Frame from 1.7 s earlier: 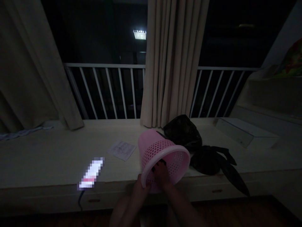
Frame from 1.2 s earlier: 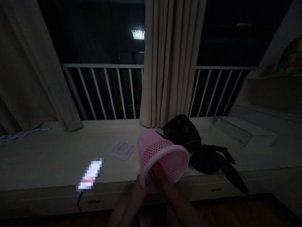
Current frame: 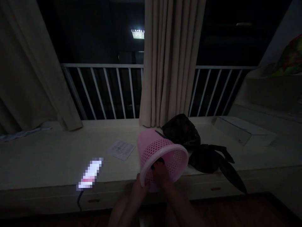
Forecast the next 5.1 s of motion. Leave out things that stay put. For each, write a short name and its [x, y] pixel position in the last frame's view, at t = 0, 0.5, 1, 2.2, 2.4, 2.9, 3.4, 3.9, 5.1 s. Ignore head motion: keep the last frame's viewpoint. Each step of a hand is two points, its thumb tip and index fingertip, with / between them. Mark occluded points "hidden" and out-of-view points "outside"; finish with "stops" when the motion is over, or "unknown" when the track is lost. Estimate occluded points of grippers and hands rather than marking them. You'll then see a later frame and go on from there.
right hand: [154, 170]/[152, 166] [149, 172]/[145, 168] [154, 171]/[152, 167] [150, 173]/[146, 168] [150, 174]/[147, 167] [151, 172]/[148, 164] [150, 171]/[147, 170] [154, 170]/[152, 167] [154, 172]/[151, 167]

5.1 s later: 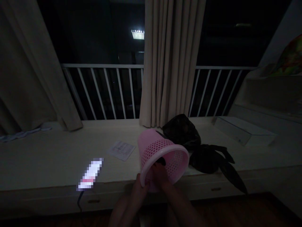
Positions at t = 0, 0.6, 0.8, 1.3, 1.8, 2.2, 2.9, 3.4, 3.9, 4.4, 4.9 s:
dark cleaning cloth: [161, 162] [161, 161] [161, 161] [159, 161] [155, 163] [157, 162] [161, 160] [158, 161] [156, 162] [157, 162] [159, 160]
left hand: [148, 181]/[145, 177] [144, 177]/[140, 179] [143, 177]/[141, 178] [145, 179]/[144, 173] [145, 179]/[144, 173] [146, 180]/[145, 174] [145, 179]/[145, 175] [144, 178]/[142, 175] [144, 177]/[142, 175] [145, 179]/[142, 176] [144, 177]/[140, 175]
right hand: [154, 172]/[151, 167] [155, 171]/[153, 165] [155, 172]/[152, 166] [154, 172]/[149, 166] [149, 175]/[145, 167] [148, 170]/[147, 169] [152, 168]/[152, 164] [150, 170]/[149, 166] [148, 172]/[146, 167] [148, 171]/[147, 168] [152, 168]/[151, 167]

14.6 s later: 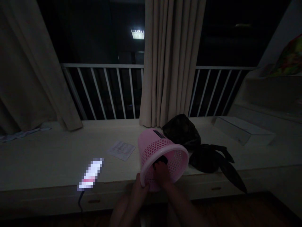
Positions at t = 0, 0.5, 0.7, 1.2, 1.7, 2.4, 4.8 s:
right hand: [155, 171]/[155, 167] [154, 172]/[153, 168] [152, 171]/[151, 169] [148, 171]/[146, 171] [153, 168]/[152, 170] [154, 169]/[153, 169] [154, 171]/[152, 171]

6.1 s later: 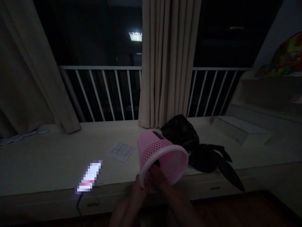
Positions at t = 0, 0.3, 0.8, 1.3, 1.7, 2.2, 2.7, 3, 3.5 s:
right hand: [150, 177]/[145, 168] [150, 174]/[147, 169] [155, 172]/[152, 165] [151, 175]/[147, 169] [151, 176]/[147, 169] [154, 173]/[151, 169] [152, 175]/[148, 169] [150, 177]/[145, 169] [153, 175]/[150, 170]

